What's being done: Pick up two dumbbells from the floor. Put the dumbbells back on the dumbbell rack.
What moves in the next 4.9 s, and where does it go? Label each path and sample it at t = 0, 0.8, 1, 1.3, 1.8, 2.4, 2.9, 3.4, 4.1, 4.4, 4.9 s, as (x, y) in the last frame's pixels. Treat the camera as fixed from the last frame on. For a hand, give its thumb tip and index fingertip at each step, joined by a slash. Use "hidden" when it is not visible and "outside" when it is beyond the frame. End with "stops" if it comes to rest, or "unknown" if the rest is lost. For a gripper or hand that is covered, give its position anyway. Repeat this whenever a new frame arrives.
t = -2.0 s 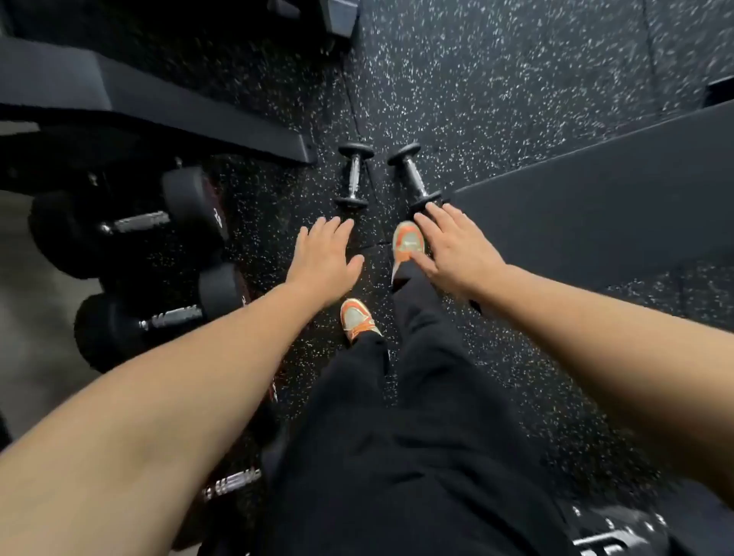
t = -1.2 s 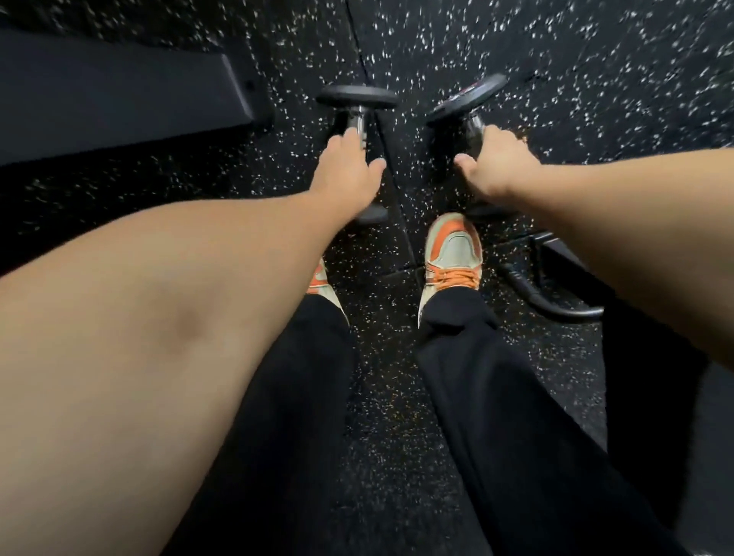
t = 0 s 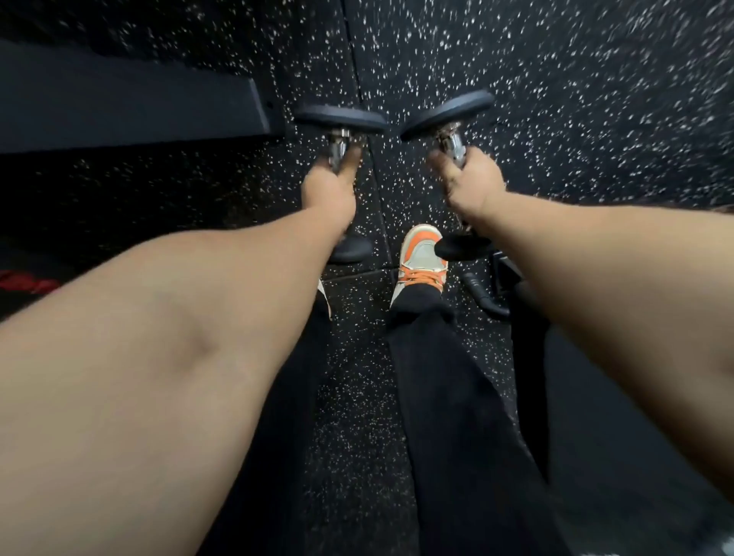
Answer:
small black dumbbell with chrome handle: (342, 183) hidden outside outside outside outside outside outside outside outside outside
small black dumbbell with chrome handle: (459, 178) hidden hidden outside outside outside outside outside outside outside outside

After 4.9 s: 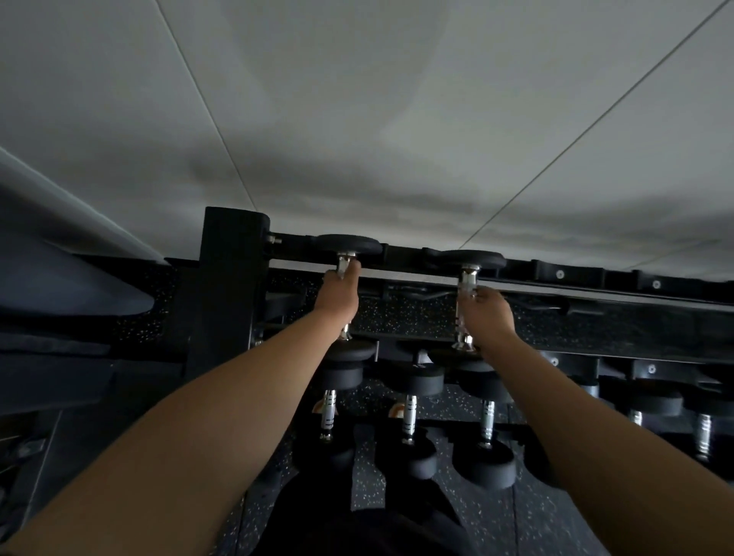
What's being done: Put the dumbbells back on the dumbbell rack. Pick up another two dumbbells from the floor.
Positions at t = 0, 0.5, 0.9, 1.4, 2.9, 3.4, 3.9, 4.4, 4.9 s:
thicker black dumbbell with chrome handle: (150, 489) (150, 489) (150, 489) (150, 489) (137, 509) (139, 512) (143, 509) outside outside
thicker black dumbbell with chrome handle: (163, 448) (163, 448) (163, 448) (163, 448) (165, 446) (173, 452) (174, 459) (150, 530) outside
left hand: (356, 258)/(347, 276) (292, 407)/(268, 383) outside outside (122, 488)/(129, 497) (128, 487)/(128, 500) (135, 488)/(133, 495) (76, 554)/outside outside
right hand: (464, 285)/(463, 292) (416, 367)/(420, 348) (285, 518)/(289, 475) outside (145, 450)/(165, 437) (156, 456)/(167, 450) (156, 461)/(166, 455) (121, 525)/(143, 518) outside

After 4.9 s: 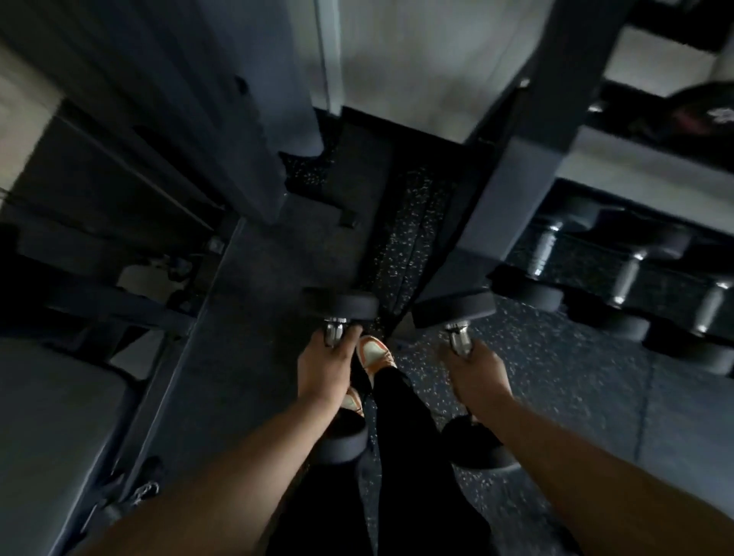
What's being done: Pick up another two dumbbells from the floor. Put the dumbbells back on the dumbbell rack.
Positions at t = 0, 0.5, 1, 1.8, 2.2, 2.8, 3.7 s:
thicker black dumbbell with chrome handle: (335, 374) (537, 403) outside outside outside outside outside
thicker black dumbbell with chrome handle: (469, 377) outside outside outside outside outside outside
left hand: (359, 324)/(343, 341) (599, 362)/(557, 382) outside outside outside outside outside
right hand: (439, 345)/(451, 357) outside/(725, 462) outside outside outside outside outside

